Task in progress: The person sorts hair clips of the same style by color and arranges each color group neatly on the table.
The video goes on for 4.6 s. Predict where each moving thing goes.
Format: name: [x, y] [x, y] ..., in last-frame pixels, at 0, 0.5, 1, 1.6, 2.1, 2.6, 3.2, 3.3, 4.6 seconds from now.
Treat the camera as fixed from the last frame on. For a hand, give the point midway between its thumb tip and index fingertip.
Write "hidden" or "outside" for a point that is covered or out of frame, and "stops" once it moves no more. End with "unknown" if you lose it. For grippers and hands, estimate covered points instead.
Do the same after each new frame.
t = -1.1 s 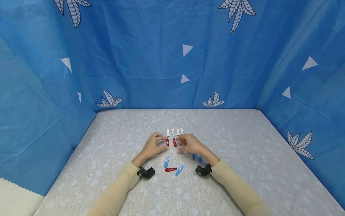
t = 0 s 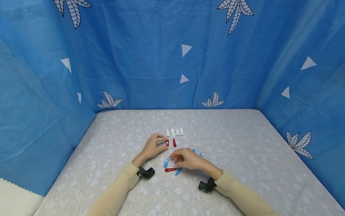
red hair clip: [170, 170] [170, 170] [171, 171] [171, 171] [171, 171] [172, 170] [172, 168] [173, 166] [181, 141]
right hand: [171, 165] [169, 170] [170, 174] [171, 175] [169, 175] [170, 173] [171, 172] [171, 170] [180, 143]

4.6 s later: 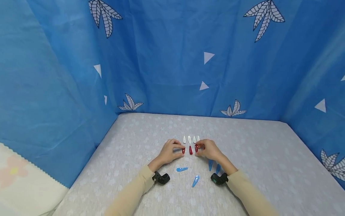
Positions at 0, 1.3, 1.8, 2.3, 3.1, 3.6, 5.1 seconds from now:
left hand: [184, 153] [184, 152] [184, 151] [181, 151] [181, 169] [183, 170] [184, 170]
right hand: [195, 151] [196, 150] [198, 151] [207, 156] [203, 174] [198, 180] [194, 186]

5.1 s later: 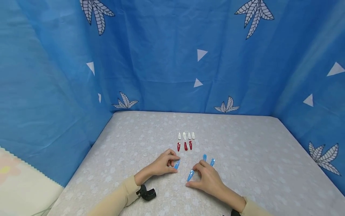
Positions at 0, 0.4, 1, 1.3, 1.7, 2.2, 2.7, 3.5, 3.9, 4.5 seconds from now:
blue hair clip: [177, 165] [177, 165] [177, 165] [177, 165] [178, 166] [177, 163] [177, 154] [177, 157] stops
blue hair clip: [190, 176] [191, 175] [191, 174] [191, 175] [192, 174] [192, 165] [188, 155] stops
left hand: [179, 166] [179, 166] [180, 166] [179, 167] [179, 168] [178, 166] [178, 157] [179, 159] stops
right hand: [189, 181] [189, 181] [190, 180] [190, 179] [191, 179] [191, 169] [187, 158] stops

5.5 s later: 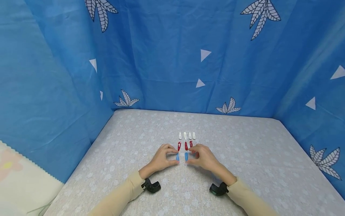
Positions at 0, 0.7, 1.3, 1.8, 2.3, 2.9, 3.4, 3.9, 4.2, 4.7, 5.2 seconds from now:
blue hair clip: [205, 159] [205, 159] [205, 159] [205, 160] [204, 161] [206, 160] [206, 159] [205, 155] [200, 153] [193, 154] [192, 156]
right hand: [187, 158] [206, 158] [204, 163] [204, 163] [204, 163] [205, 163] [205, 161] [204, 157] [199, 156] [192, 156] [191, 158]

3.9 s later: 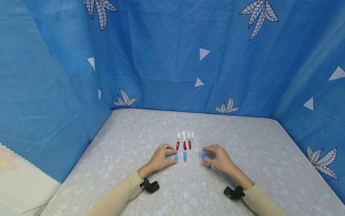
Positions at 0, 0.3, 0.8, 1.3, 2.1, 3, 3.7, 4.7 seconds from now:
blue hair clip: [203, 154] [198, 153] [192, 154] stops
right hand: [203, 156] [198, 156] [191, 156] [190, 158] [190, 159] [197, 157] [211, 162] [211, 166]

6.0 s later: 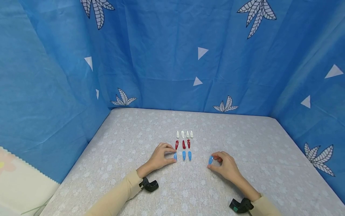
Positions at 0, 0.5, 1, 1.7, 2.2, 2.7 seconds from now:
blue hair clip: [211, 160] [211, 156] [202, 153] [196, 154] stops
right hand: [211, 163] [211, 158] [202, 155] [196, 156] stops

